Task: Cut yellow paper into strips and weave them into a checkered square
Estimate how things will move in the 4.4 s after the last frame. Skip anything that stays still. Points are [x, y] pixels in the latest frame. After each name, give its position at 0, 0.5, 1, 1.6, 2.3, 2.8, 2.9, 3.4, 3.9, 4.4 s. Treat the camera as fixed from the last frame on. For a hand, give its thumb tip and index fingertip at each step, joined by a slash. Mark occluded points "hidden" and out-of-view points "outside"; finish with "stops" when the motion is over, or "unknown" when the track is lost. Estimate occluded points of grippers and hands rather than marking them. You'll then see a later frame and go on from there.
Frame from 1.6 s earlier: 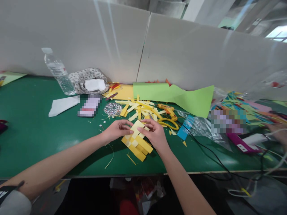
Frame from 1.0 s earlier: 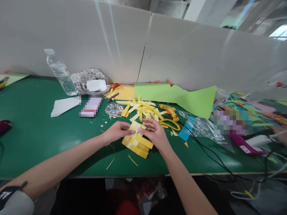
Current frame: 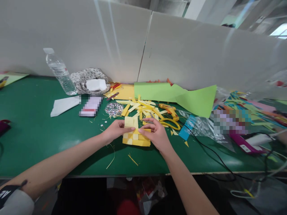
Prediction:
yellow checkered paper weave: [135, 134] [135, 134] [134, 132] [133, 130] [133, 129] [135, 129] [135, 128] [135, 125] [135, 126] [136, 130]
left hand: [137, 130]/[137, 127] [136, 129]/[136, 128] [135, 129]/[135, 126] [134, 126]/[134, 124] [134, 127]/[135, 123] [135, 128]/[132, 124] [135, 127]/[131, 123] [134, 125]/[130, 120] [134, 126]/[130, 121] [136, 127]/[134, 124]
right hand: [138, 130]/[143, 120] [140, 129]/[144, 120] [137, 133]/[142, 122] [142, 129]/[146, 119] [140, 132]/[145, 120] [143, 125]/[149, 117] [145, 123]/[150, 117] [140, 127]/[146, 120] [138, 128]/[144, 119] [138, 128]/[142, 123]

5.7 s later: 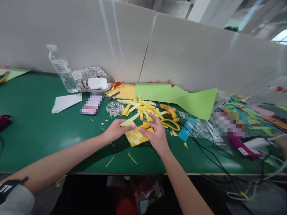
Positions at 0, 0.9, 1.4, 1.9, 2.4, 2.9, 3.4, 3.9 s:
yellow checkered paper weave: [136, 133] [136, 125] [140, 124] [140, 128] [142, 134] [141, 134] [137, 124] [140, 129]
left hand: [136, 126]/[134, 129] [133, 122]/[131, 120] [135, 124]/[134, 123] [136, 127]/[134, 127] [137, 133]/[136, 133] [138, 134]/[135, 134] [136, 124]/[130, 125] [138, 135]/[133, 128]
right hand: [139, 127]/[147, 114] [143, 124]/[156, 113] [144, 124]/[153, 113] [142, 127]/[150, 116] [139, 130]/[145, 118] [139, 129]/[145, 117] [146, 124]/[150, 117] [141, 129]/[147, 118]

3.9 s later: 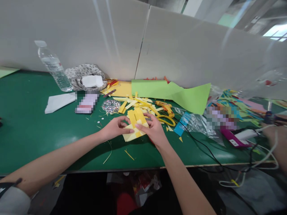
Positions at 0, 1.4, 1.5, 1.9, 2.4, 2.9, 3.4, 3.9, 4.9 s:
yellow checkered paper weave: [136, 125] [132, 123] [132, 123] [132, 122] [132, 121] [131, 121] stops
left hand: [134, 131]/[129, 125] [133, 130]/[132, 120] [133, 129]/[132, 120] [133, 129]/[134, 122] [134, 130]/[136, 123] [133, 126]/[134, 124] [134, 129]/[133, 119] [134, 130]/[134, 121] [134, 133]/[133, 123]

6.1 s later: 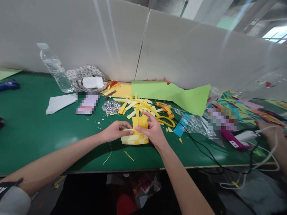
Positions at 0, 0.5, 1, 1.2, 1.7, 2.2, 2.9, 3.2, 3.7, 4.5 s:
yellow checkered paper weave: [138, 133] [138, 133] [137, 135] [136, 133] [128, 133] [125, 134] [126, 134] [125, 134] [125, 134] [124, 132]
left hand: [135, 133]/[131, 133] [133, 129]/[132, 133] [133, 131]/[132, 132] [133, 130]/[132, 130] [133, 127]/[132, 124] [131, 124]/[129, 124] [131, 122]/[130, 123] [131, 123]/[130, 122] [131, 123]/[131, 123] [130, 121]/[128, 120]
right hand: [135, 127]/[142, 112] [137, 126]/[142, 113] [137, 125]/[143, 113] [141, 123]/[146, 113] [135, 127]/[139, 116] [133, 131]/[134, 124] [135, 130]/[135, 125] [134, 129]/[136, 124] [134, 130]/[135, 127] [132, 125]/[135, 121]

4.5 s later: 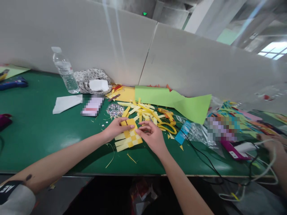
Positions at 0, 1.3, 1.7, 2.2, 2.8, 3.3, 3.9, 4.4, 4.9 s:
yellow checkered paper weave: [129, 136] [131, 138] [134, 137] [135, 138] [135, 138] [135, 139] [139, 138] [139, 138] [136, 138]
left hand: [136, 126]/[133, 125] [136, 132]/[133, 127] [132, 132]/[133, 123] [133, 133]/[133, 124] [134, 134]/[132, 125] [134, 133]/[133, 125] [136, 137]/[135, 130] [136, 138]/[134, 134] [135, 140]/[133, 133]
right hand: [137, 130]/[139, 126] [135, 132]/[138, 132] [139, 132]/[140, 130] [138, 131]/[141, 124] [138, 133]/[139, 126] [137, 134]/[137, 127] [137, 132]/[141, 125] stops

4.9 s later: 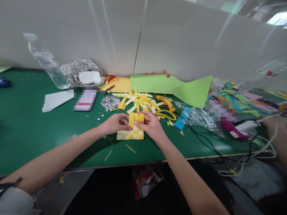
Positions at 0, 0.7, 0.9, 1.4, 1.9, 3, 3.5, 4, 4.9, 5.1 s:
yellow checkered paper weave: [133, 128] [131, 129] [130, 129] [130, 130] [127, 129] [125, 126] [126, 126] [125, 125] [127, 128] [126, 128]
left hand: [133, 130]/[131, 123] [134, 127]/[135, 124] [134, 125]/[134, 123] [134, 126]/[135, 124] [134, 124]/[135, 122] [131, 117]/[131, 116] [132, 117]/[131, 118] [131, 116]/[130, 117] [134, 120]/[132, 119] [134, 122]/[133, 120]

